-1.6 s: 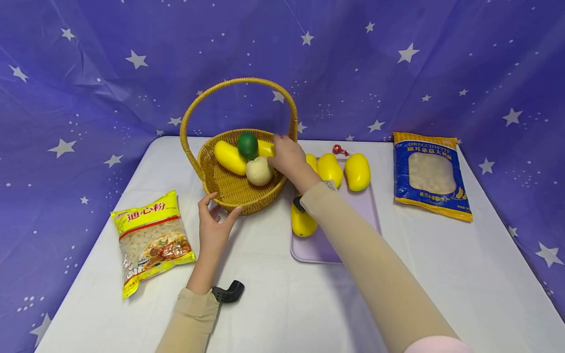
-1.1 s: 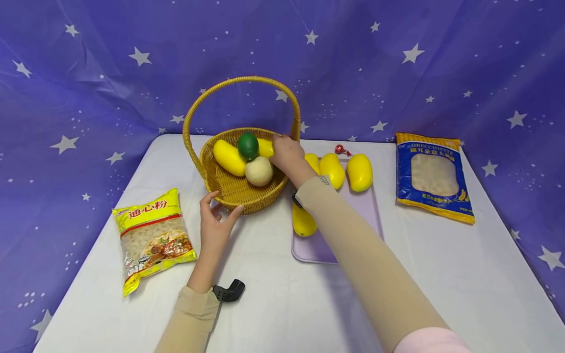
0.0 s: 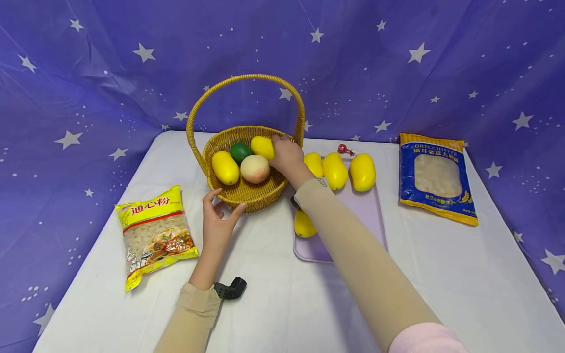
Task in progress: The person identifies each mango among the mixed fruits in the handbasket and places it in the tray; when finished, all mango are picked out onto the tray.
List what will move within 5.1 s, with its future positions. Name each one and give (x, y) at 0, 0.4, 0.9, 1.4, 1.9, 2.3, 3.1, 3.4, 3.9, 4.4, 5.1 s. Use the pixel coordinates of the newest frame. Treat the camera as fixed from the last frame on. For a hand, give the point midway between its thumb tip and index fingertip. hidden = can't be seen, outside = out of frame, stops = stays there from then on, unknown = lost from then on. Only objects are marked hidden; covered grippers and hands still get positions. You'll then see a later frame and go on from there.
yellow mango: (264, 148) (265, 143) (271, 140) (294, 148) (321, 170) (342, 198) (341, 211) (337, 210) (335, 210) (335, 211) (339, 213)
right hand: (270, 151) (270, 146) (277, 144) (301, 155) (328, 178) (349, 206) (347, 219) (341, 218) (338, 220) (338, 221) (342, 208)

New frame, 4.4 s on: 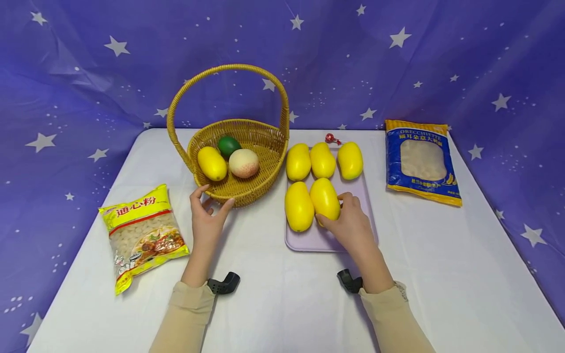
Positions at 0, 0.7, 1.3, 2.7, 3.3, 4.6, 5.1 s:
right hand: (328, 210) (331, 197) (286, 175) (214, 168) (211, 167) (213, 168) (215, 164)

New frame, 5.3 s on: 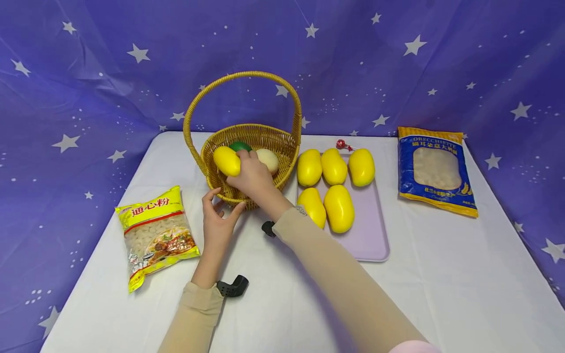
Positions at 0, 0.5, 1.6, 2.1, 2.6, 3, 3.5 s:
yellow mango: (228, 162) (256, 153) (370, 190) (371, 205) stops
right hand: (232, 165) (261, 158) (376, 200) (378, 213) (375, 214) (374, 215) (369, 216)

